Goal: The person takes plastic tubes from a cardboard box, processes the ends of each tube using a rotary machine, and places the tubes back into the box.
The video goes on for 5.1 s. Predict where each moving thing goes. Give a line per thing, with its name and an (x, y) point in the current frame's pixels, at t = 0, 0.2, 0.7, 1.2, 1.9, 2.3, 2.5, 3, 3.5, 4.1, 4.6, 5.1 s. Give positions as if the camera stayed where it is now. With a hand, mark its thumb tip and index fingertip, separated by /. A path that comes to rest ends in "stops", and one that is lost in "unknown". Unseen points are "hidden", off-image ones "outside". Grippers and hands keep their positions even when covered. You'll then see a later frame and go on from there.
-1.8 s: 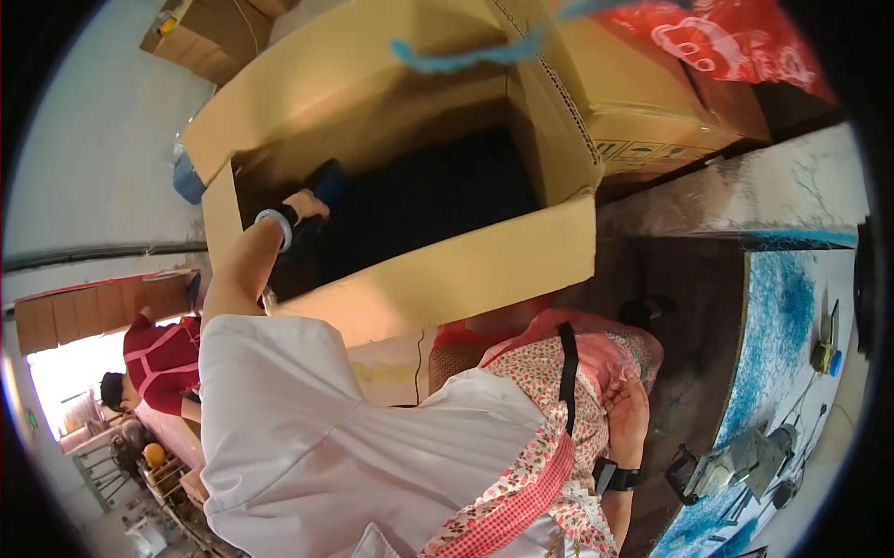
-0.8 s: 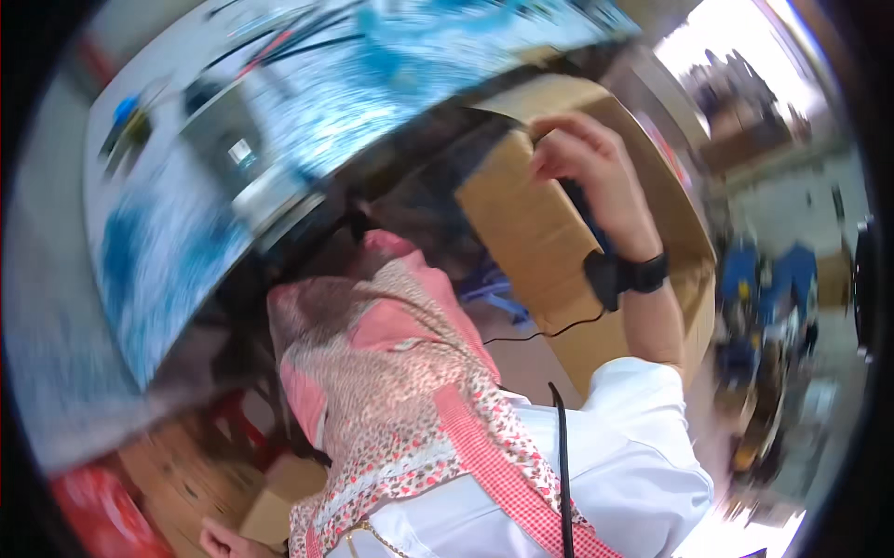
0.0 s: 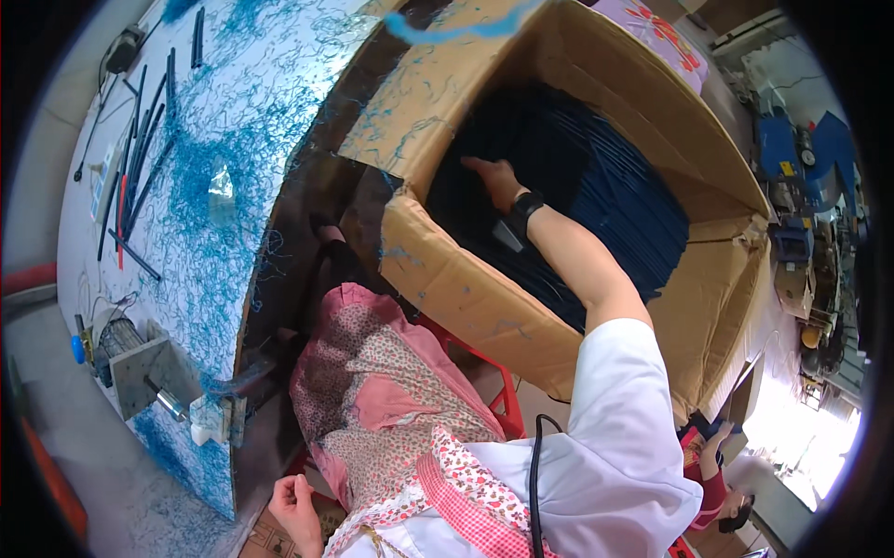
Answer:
bundle of dark blue plastic tubes: hidden (489, 158) (569, 189) (255, 482) (285, 473) (269, 483) (275, 477) (267, 467) (268, 474) (254, 458) (283, 468) (257, 465)
bunch of dark blue plastic tubes: hidden hidden hidden hidden (274, 440) (268, 448) (261, 443) (282, 437) (287, 440) (287, 444) (268, 429) (280, 423)
left hand: (298, 476)/(302, 483) (306, 473)/(309, 479) (304, 462)/(306, 464) (244, 517)/(236, 460) (271, 465)/(268, 442) (263, 481)/(258, 458) (275, 475)/(271, 454) (260, 459)/(254, 439) (269, 470)/(259, 450) (257, 452)/(251, 436) (283, 465)/(283, 448) (256, 459)/(254, 445)
right hand: (463, 175)/(477, 170) (465, 156)/(480, 154) (551, 196)/(557, 182) (329, 509)/(302, 482) (263, 440)/(265, 438) (248, 440)/(252, 440) (243, 438)/(248, 437) (286, 451)/(288, 443) (290, 454)/(288, 443) (295, 463)/(279, 439) (281, 446)/(262, 426) (287, 445)/(273, 427)

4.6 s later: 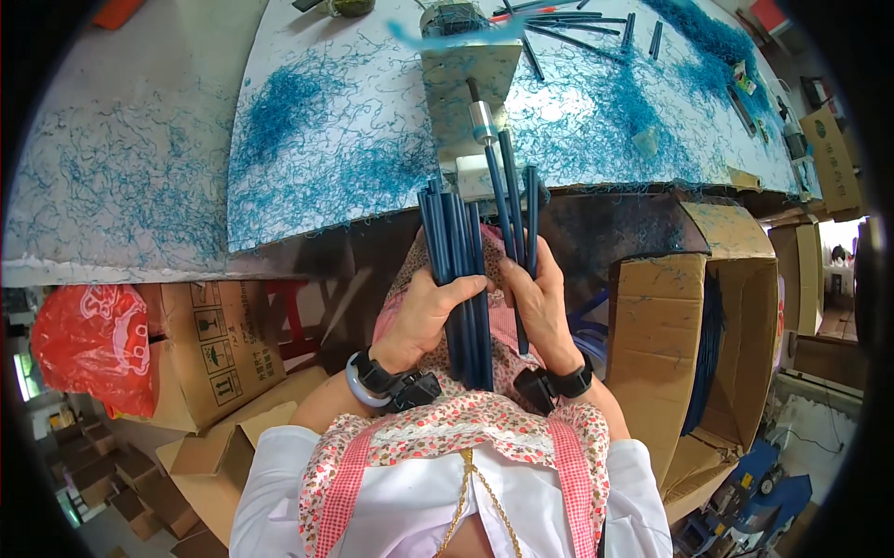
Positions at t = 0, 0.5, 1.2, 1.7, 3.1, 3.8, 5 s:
bundle of dark blue plastic tubes: (458, 279) (456, 250) (451, 277) (468, 232) (471, 222) (472, 227) (462, 227)
bunch of dark blue plastic tubes: (517, 244) (526, 253) (506, 239) (536, 270) (535, 251) (532, 267) (539, 259)
left hand: (480, 278)/(483, 268) (485, 246)/(481, 236) (465, 271)/(467, 253) (498, 245)/(496, 228) (502, 214)/(502, 209) (501, 220)/(499, 222) (496, 218)/(493, 215)
right hand: (505, 265)/(505, 236) (500, 271)/(498, 247) (491, 274)/(492, 253) (494, 302)/(496, 281) (505, 281)/(504, 255) (506, 301)/(506, 289) (508, 286)/(507, 278)

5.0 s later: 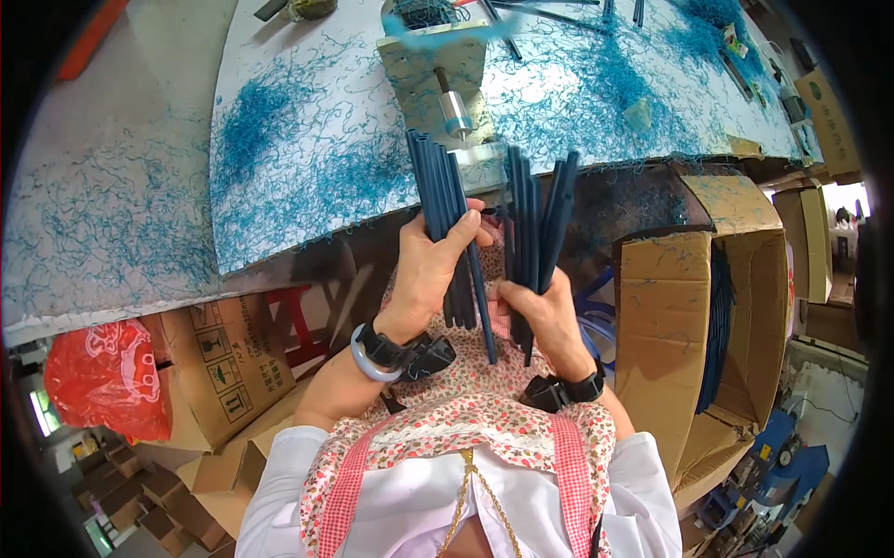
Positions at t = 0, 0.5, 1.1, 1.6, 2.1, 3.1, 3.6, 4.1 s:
bundle of dark blue plastic tubes: (446, 226) (453, 218) (448, 222) (456, 223) (445, 225) (452, 231) (457, 238) (467, 247)
bunch of dark blue plastic tubes: (531, 251) (522, 248) (527, 261) (522, 249) (530, 253) (529, 260) (531, 269) (512, 268)
left hand: (479, 214)/(478, 209) (485, 204)/(485, 206) (484, 207)/(485, 210) (486, 204)/(487, 207) (486, 211)/(485, 222) (484, 219)/(489, 231) (490, 218)/(492, 235) (486, 210)/(504, 227)
right hand: (500, 283)/(498, 274) (496, 288)/(492, 272) (497, 295)/(496, 283) (492, 295)/(492, 281) (494, 303)/(492, 283) (501, 312)/(501, 282) (504, 324)/(501, 287) (491, 320)/(497, 276)

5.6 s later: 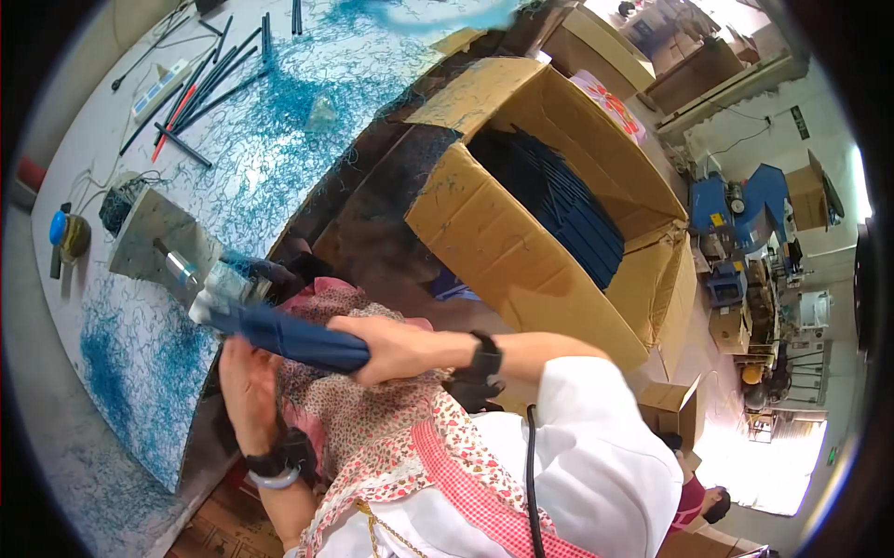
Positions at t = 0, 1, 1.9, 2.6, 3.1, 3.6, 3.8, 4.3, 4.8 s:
bundle of dark blue plastic tubes: (300, 342) (261, 387) (279, 391) (264, 374) (259, 380) (278, 367) (292, 377) (264, 357) (258, 345)
bunch of dark blue plastic tubes: hidden hidden (289, 340) (286, 325) (285, 319) (292, 314) (290, 311) (289, 290) (307, 332)
left hand: (233, 336)/(249, 318) (257, 365)/(258, 343) (278, 373)/(276, 354) (267, 349)/(262, 333) (267, 355)/(262, 343) (275, 338)/(275, 327) (289, 357)/(293, 343) (269, 340)/(270, 330) (267, 332)/(261, 322)
right hand: (349, 384)/(317, 345) (260, 325)/(254, 310) (286, 343)/(283, 350) (290, 343)/(282, 341) (284, 339)/(278, 337) (297, 341)/(285, 321) (294, 338)/(283, 318) (302, 337)/(292, 321) (316, 358)/(300, 334)

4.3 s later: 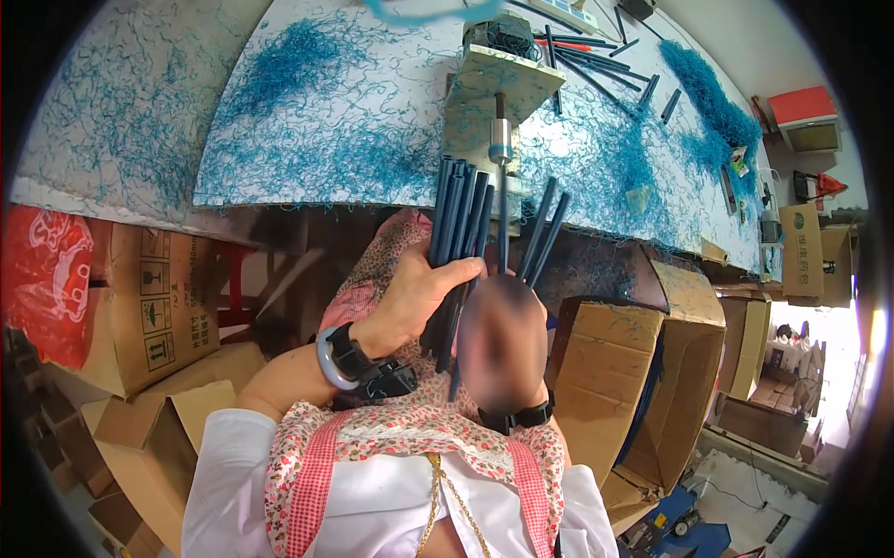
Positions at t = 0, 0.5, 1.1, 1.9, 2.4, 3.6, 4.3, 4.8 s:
bundle of dark blue plastic tubes: (451, 262) (456, 249) (451, 281) (449, 279) (447, 270) (468, 251) (461, 243) (460, 256)
bunch of dark blue plastic tubes: (524, 258) (492, 290) (518, 290) (515, 284) (515, 275) (520, 276) (510, 290) (508, 288)
left hand: (480, 265)/(479, 256) (481, 257)/(478, 242) (481, 288)/(481, 274) (474, 281)/(477, 272) (472, 274)/(471, 267) (500, 244)/(498, 239) (491, 247)/(490, 240) (496, 241)/(488, 239)
right hand: (491, 291)/(491, 270) (473, 310)/(483, 284) (491, 303)/(490, 273) (483, 299)/(496, 267) (479, 290)/(482, 264) (483, 302)/(492, 265) (472, 319)/(476, 283) (475, 324)/(475, 296)

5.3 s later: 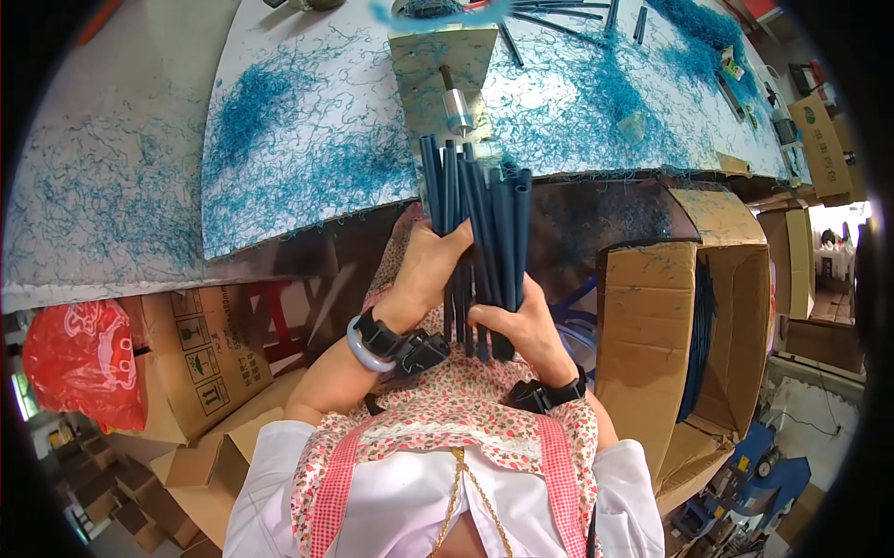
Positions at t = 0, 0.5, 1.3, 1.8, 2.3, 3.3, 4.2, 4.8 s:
bundle of dark blue plastic tubes: (447, 233) (457, 237) (459, 242) (450, 236) (457, 234) (467, 228) (488, 240) (503, 267)
bunch of dark blue plastic tubes: (501, 258) (515, 257) (506, 269) (526, 261) (526, 257) (531, 260) (538, 260) (552, 282)
left hand: (485, 217)/(482, 230) (489, 213)/(491, 222) (490, 215)/(501, 226) (490, 209)/(500, 219) (490, 213)/(496, 226) (492, 205)/(502, 221) (489, 219)/(505, 235) (514, 263)/(530, 255)
right hand: (482, 303)/(482, 288) (482, 302)/(484, 284) (482, 315)/(487, 280) (493, 316)/(491, 288) (494, 312)/(496, 269) (496, 306)/(500, 263) (507, 317)/(513, 284) (516, 344)/(521, 301)

